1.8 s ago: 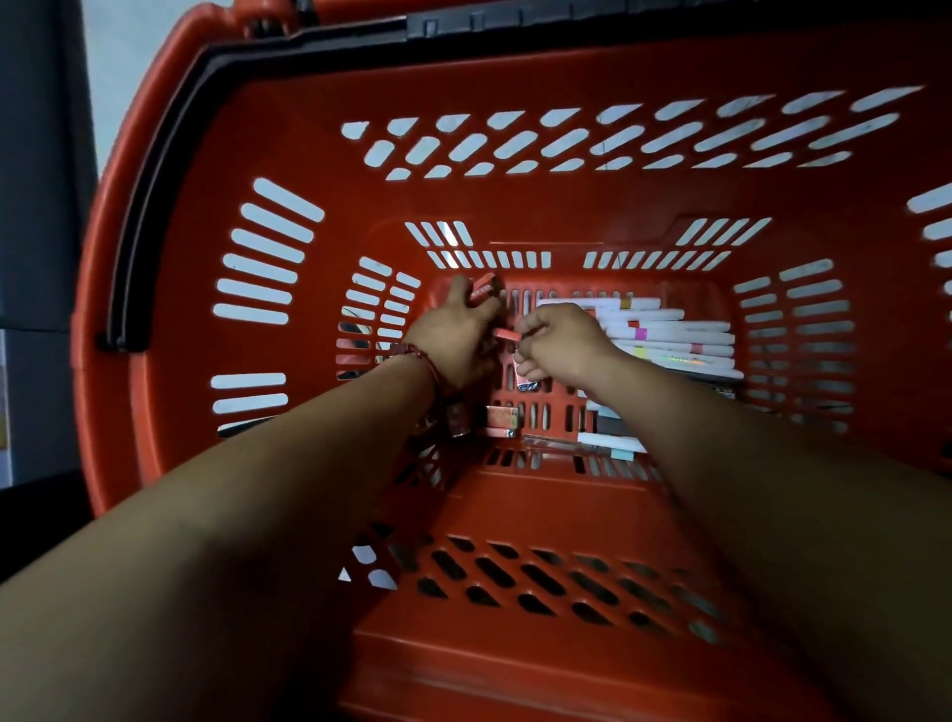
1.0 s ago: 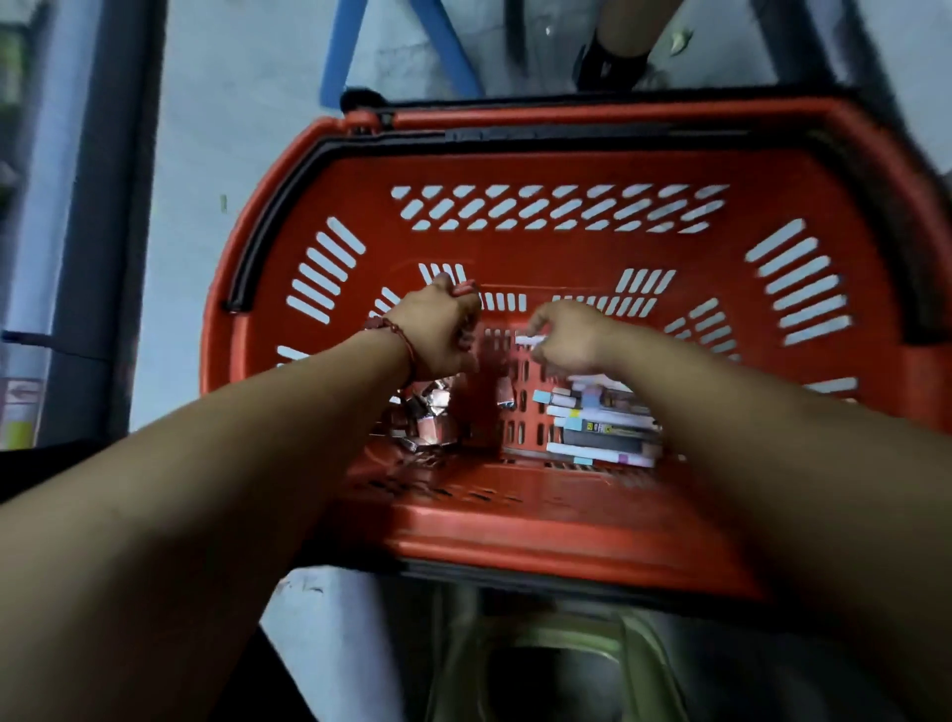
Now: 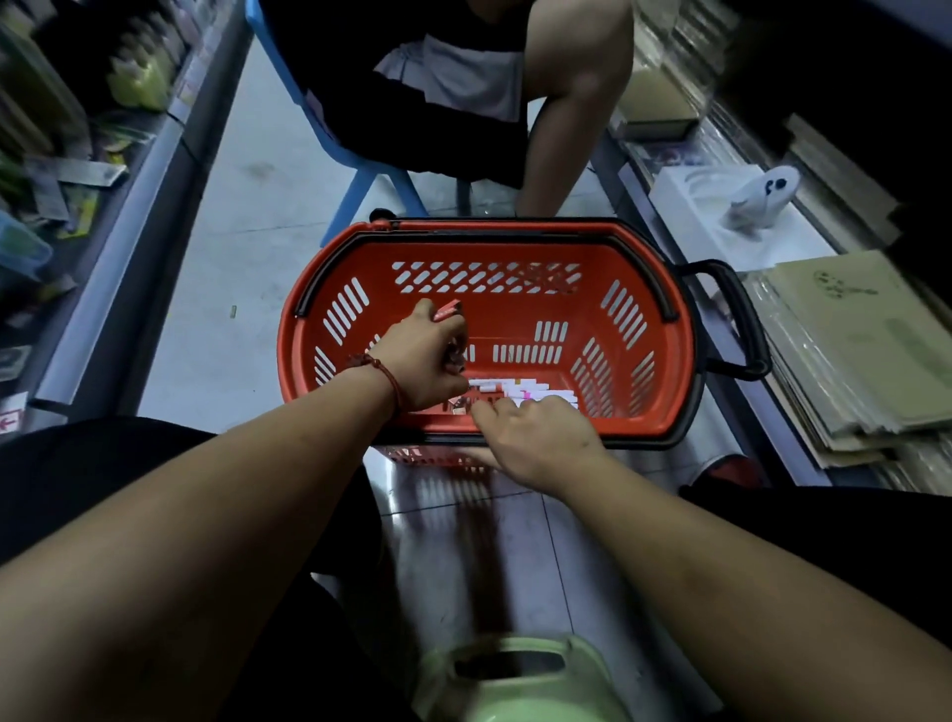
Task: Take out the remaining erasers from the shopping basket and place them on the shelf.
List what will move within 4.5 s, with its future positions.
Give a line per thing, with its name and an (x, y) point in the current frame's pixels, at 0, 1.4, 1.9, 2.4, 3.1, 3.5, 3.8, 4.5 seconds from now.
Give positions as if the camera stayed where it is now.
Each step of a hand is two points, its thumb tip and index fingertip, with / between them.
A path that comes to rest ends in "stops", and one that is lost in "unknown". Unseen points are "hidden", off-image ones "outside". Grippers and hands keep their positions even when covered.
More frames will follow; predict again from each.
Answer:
bunch of red-sleeved erasers: (451, 333) outside outside outside outside outside outside outside
left hand: (466, 378)/(462, 338) outside outside outside outside outside outside outside
right hand: (468, 449)/(500, 412) outside outside outside outside outside outside outside

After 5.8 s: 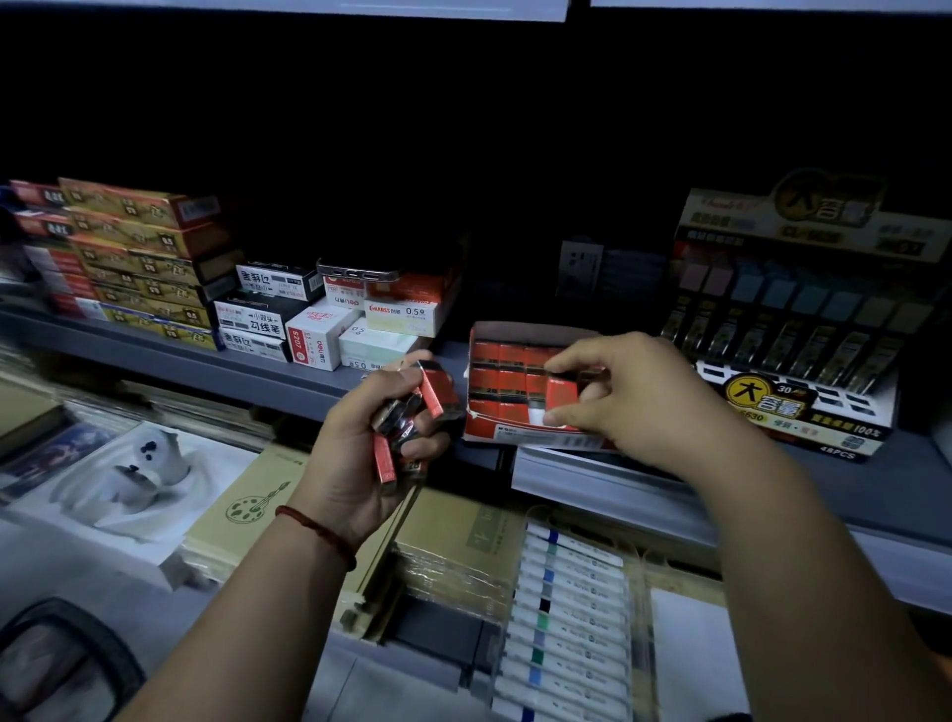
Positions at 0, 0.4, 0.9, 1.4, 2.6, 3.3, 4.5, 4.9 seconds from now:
bunch of red-sleeved erasers: (405, 421) (414, 426) (417, 424) (418, 429) (418, 433) (415, 440) (420, 438) (417, 431)
red-sleeved eraser: (559, 395) (545, 411) hidden hidden hidden hidden hidden hidden
red-sleeved eraser: (437, 390) (446, 393) (453, 389) (453, 386) (550, 362) (518, 360) (598, 400) hidden
left hand: (423, 376)/(428, 375) (429, 377)/(440, 371) (437, 374)/(445, 376) (445, 373)/(456, 343) (450, 390)/(469, 351) (455, 399)/(460, 347) (457, 395)/(460, 360) (439, 356)/(436, 381)
right hand: (539, 417)/(537, 362) (534, 421)/(537, 395) (525, 385)/(514, 378) (453, 384)/(442, 349) (515, 359)/(514, 368) (532, 356)/(523, 339) (603, 406)/(588, 412) (497, 364)/(491, 366)

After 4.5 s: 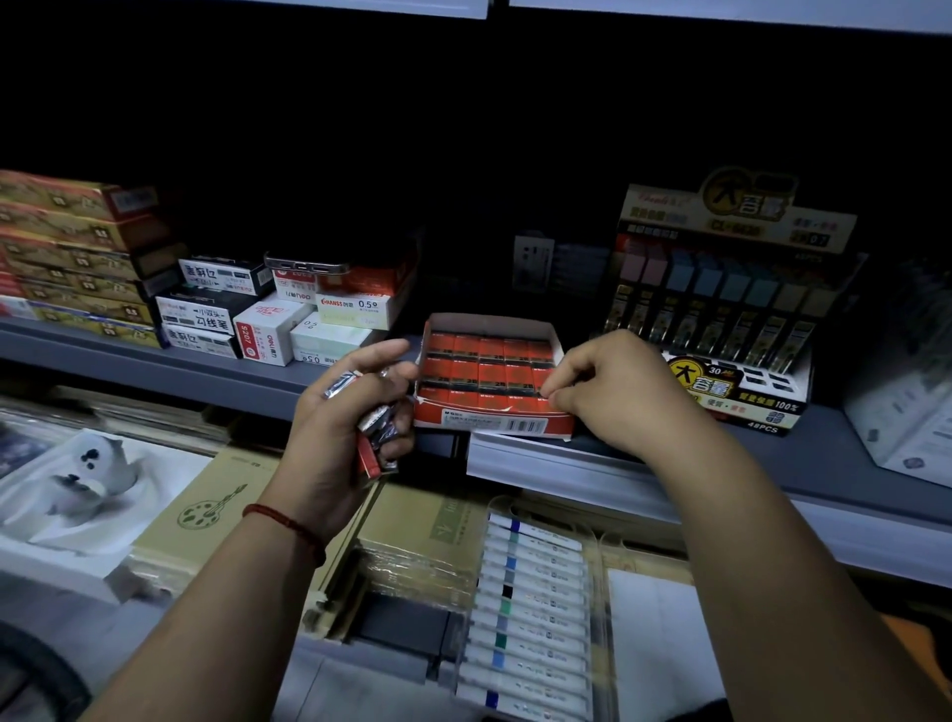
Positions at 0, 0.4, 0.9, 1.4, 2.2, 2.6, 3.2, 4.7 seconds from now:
bunch of red-sleeved erasers: (373, 427) (370, 420) (377, 403) (377, 403) (374, 398) (368, 408) (367, 411) (379, 402)
red-sleeved eraser: hidden hidden (371, 360) (379, 340) (444, 339) hidden hidden hidden
red-sleeved eraser: hidden hidden hidden hidden (393, 345) (405, 343) (470, 333) hidden
left hand: (409, 383)/(412, 350) (389, 346)/(388, 371) (340, 296)/(405, 355) (380, 338)/(393, 342) (397, 347)/(406, 332) (411, 365)/(413, 318) (412, 365)/(414, 333) (346, 306)/(407, 350)
right hand: (552, 392)/(538, 398) (447, 353)/(441, 354) (366, 370)/(384, 355) (389, 358)/(396, 336) (458, 333)/(461, 354) (424, 310)/(416, 312) (488, 322)/(490, 331) (408, 329)/(421, 322)

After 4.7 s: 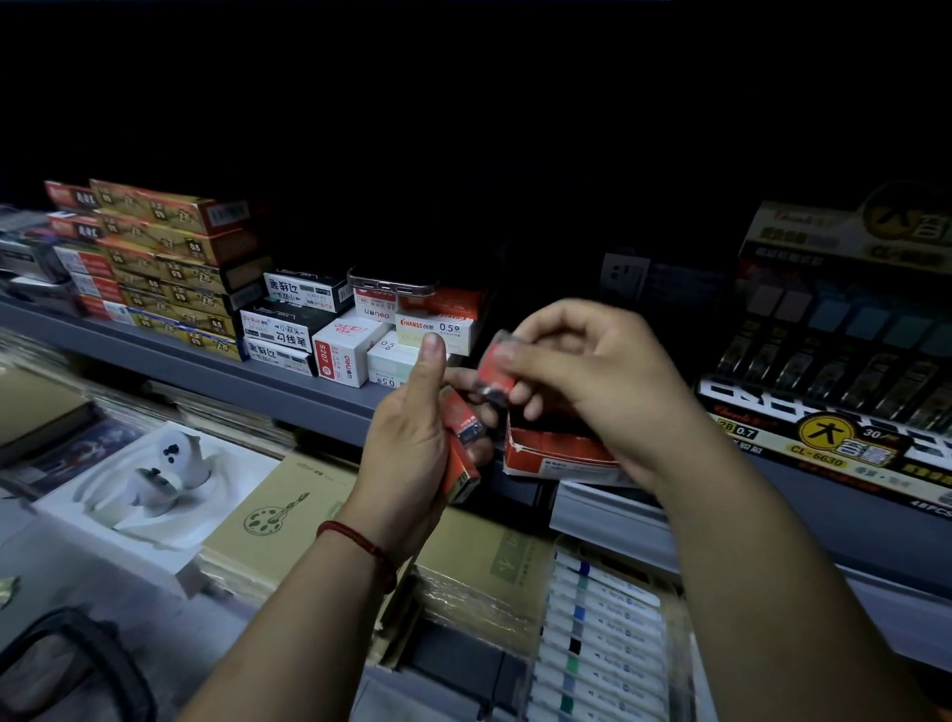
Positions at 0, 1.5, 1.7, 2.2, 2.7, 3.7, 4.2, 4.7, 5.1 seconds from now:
bunch of red-sleeved erasers: (461, 444) (461, 426) (467, 428) (449, 427) (456, 422) hidden hidden hidden hidden
red eraser display box: (562, 447) (562, 447) (562, 447) (562, 447) (562, 447) (562, 447) (562, 447) (620, 422) (612, 424)
red-sleeved eraser: hidden (484, 392) (535, 374) (615, 370) hidden hidden hidden hidden hidden
red-sleeved eraser: hidden hidden hidden (456, 397) (474, 385) (644, 385) (643, 387) hidden hidden
red-sleeved eraser: hidden hidden hidden (444, 452) (441, 455) (469, 426) (490, 379) (532, 387) (528, 405)
left hand: (434, 336)/(493, 385) (434, 348)/(457, 373) (460, 412)/(475, 364) (476, 411)/(468, 345) (476, 411)/(487, 346) (469, 445)/(465, 335) (494, 382)/(500, 364) (552, 370)/(537, 352) (527, 384)/(528, 381)
right hand: (497, 362)/(511, 354) (479, 409)/(501, 391) (542, 378)/(544, 364) (618, 355)/(637, 376) (545, 354)/(542, 344) (674, 358)/(660, 347) (659, 375)/(641, 363) (670, 389)/(632, 374) (675, 405)/(632, 382)

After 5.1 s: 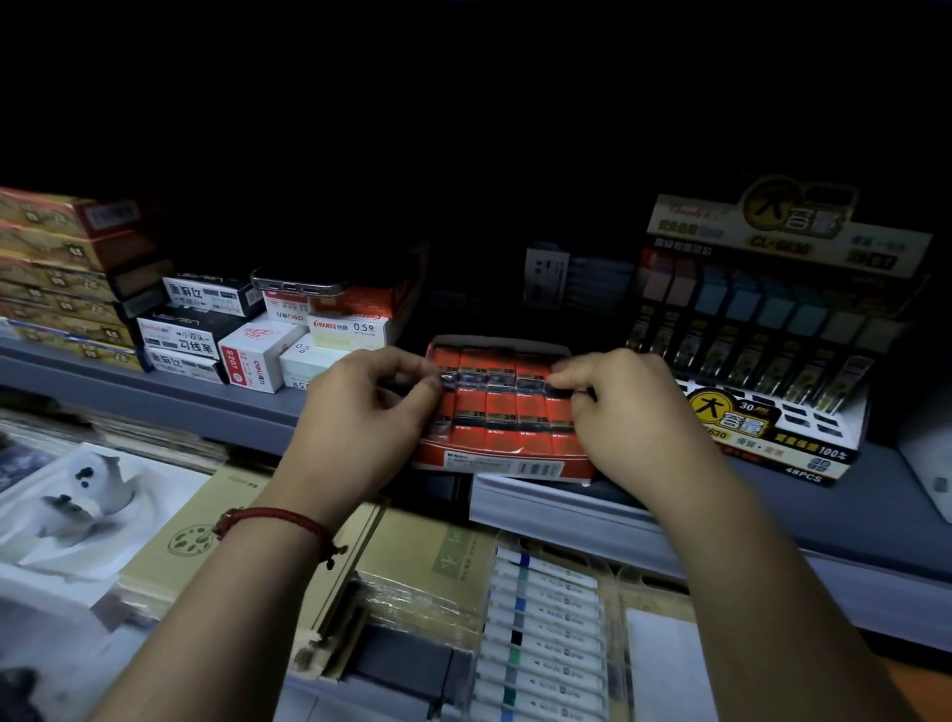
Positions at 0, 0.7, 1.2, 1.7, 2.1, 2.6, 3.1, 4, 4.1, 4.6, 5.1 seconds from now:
red eraser display box: (498, 412) (503, 437) (496, 434) (496, 433) (496, 428) (494, 388) (469, 383) (469, 383) (469, 383) hidden hidden
red-sleeved eraser: (442, 400) (433, 423) (434, 417) (431, 413) hidden hidden hidden hidden hidden hidden hidden
left hand: (440, 379)/(441, 376) (427, 455)/(433, 414) (430, 428)/(431, 410) (428, 423)/(431, 396) (445, 510)/(442, 387) (452, 429)/(434, 354) (446, 445)/(427, 367) outside outside unknown
right hand: (586, 391)/(548, 372) (545, 408)/(572, 386) (531, 397)/(568, 394) (540, 396)/(558, 397) (554, 419)/(572, 387) (562, 403)/(567, 370) (610, 417)/(608, 401) outside outside outside outside

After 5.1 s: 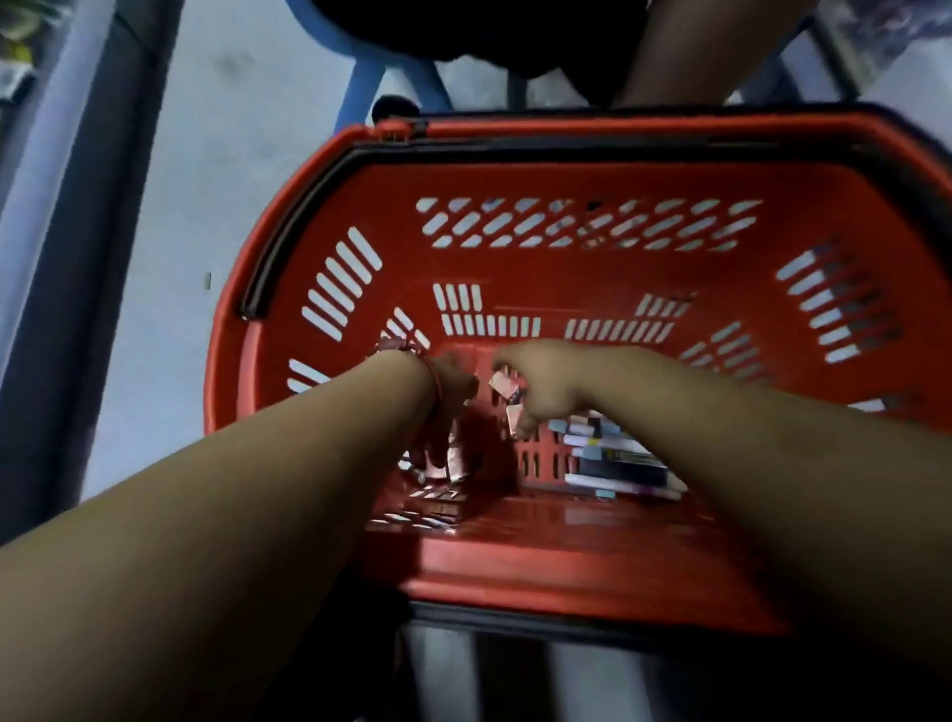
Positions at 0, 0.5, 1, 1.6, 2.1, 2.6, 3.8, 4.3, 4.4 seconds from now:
handful of red-sleeved erasers: (449, 459) (449, 459) (449, 459) (489, 473) (490, 471) (499, 463) (498, 470) (487, 454) (487, 454)
left hand: (429, 452)/(460, 403) (430, 471)/(451, 390) (420, 489)/(444, 412) (423, 509)/(456, 434) (433, 495)/(456, 442) (507, 500)/(458, 426) (476, 468)/(452, 414) (458, 446)/(463, 429) (461, 461)/(461, 434)
right hand: (521, 435)/(499, 361) (524, 448)/(483, 403) (532, 452)/(495, 416) (522, 488)/(518, 476) (497, 483)/(506, 465) (508, 480)/(487, 473) (483, 476)/(487, 468) (485, 484)/(476, 473) (480, 490)/(471, 474)

